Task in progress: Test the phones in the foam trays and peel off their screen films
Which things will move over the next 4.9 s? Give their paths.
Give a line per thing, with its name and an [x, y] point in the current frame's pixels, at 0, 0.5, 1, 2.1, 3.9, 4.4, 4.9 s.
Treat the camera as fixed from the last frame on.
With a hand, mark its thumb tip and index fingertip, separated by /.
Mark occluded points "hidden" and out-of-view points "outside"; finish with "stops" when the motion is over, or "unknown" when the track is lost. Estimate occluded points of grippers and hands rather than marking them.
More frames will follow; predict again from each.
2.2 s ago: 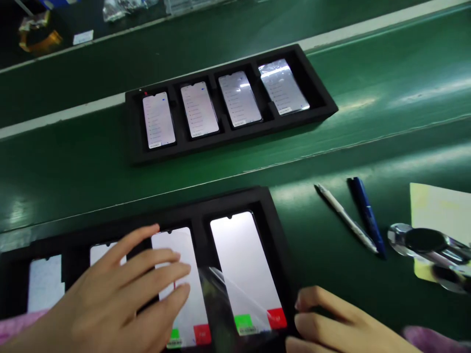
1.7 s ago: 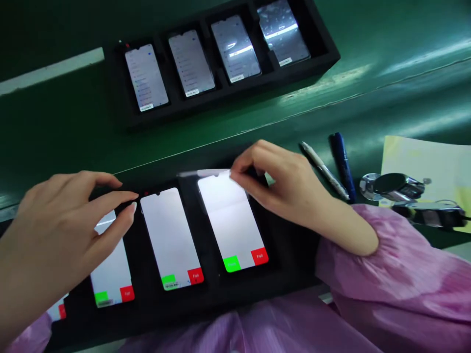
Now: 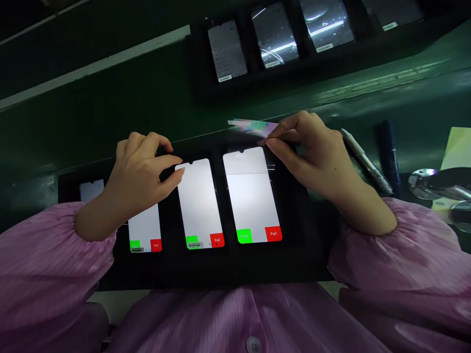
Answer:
clear screen film with barcode label: [248, 147] [261, 190] stops
clear screen film with barcode label: [200, 204] [223, 264] [196, 232] hidden [225, 195] stops
clear screen film with barcode label: [144, 224] [144, 224] [144, 224] [144, 224] [161, 243] [135, 244] [174, 211]
left hand: [180, 163]/[181, 163] [208, 299]/[204, 297] [151, 225]/[168, 229] [140, 190]/[146, 183] [142, 295]/[160, 293] [94, 238]/[102, 239] [101, 195]/[107, 187]

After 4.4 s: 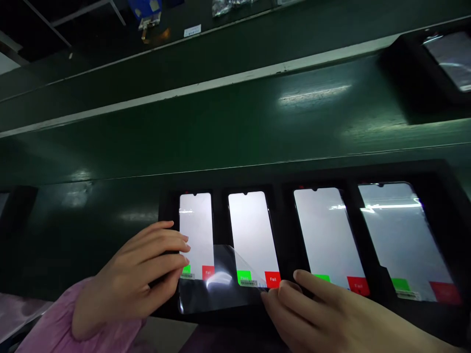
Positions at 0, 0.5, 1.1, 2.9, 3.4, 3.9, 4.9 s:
clear screen film with barcode label: [224, 279] [253, 239] [250, 226] [245, 237] stops
clear screen film with barcode label: [197, 233] [197, 233] [197, 233] [174, 280] [161, 251] [203, 237] [187, 202]
left hand: [174, 260]/[187, 265] [172, 207]/[178, 199] [176, 203]/[179, 196] [128, 309]/[141, 311] [133, 229]/[138, 233] [145, 213]/[150, 205] [138, 283]/[152, 271]
right hand: [277, 323]/[276, 320] [269, 304]/[277, 304] [244, 262]/[247, 270] unknown

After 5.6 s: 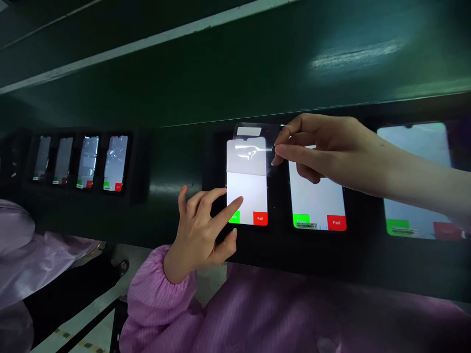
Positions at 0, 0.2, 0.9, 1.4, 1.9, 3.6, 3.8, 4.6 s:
clear screen film with barcode label: [252, 149] [253, 150] [253, 181] stops
left hand: [232, 227]/[241, 200] [234, 241]/[247, 216] [215, 237]/[224, 221] [217, 236]/[228, 217] [266, 216]/[273, 192] [226, 207]/[229, 195] [204, 235]/[208, 228] [230, 193]/[224, 177]
right hand: [273, 146]/[278, 150] [272, 148]/[279, 149] [330, 229]/[295, 219] [468, 273]/[432, 241] outside unknown

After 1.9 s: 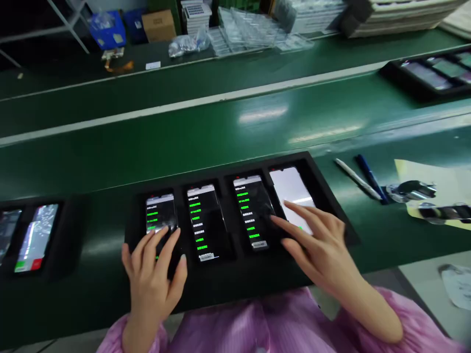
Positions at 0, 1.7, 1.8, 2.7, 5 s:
left hand: [179, 255]/[180, 234] [150, 254]/[157, 242] [123, 289]/[131, 280] [154, 241]/[150, 228] [198, 249]/[193, 226]

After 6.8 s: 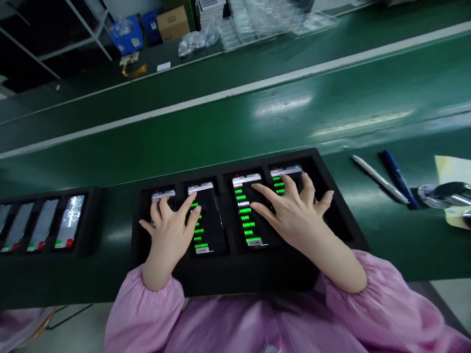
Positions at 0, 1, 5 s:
left hand: [194, 208]/[193, 196] [145, 236]/[132, 222] unknown
right hand: [253, 202]/[254, 185] [328, 230]/[308, 217] [316, 217]/[309, 203]

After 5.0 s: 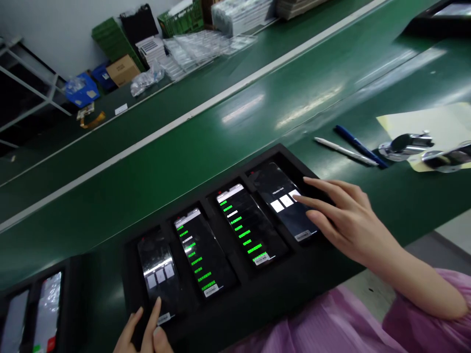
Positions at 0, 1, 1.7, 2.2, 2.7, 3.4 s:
right hand: [307, 213]/[296, 201] [273, 250]/[259, 239] [270, 248]/[261, 239] [263, 262]/[263, 242] [268, 252]/[262, 239] [274, 235]/[262, 223]

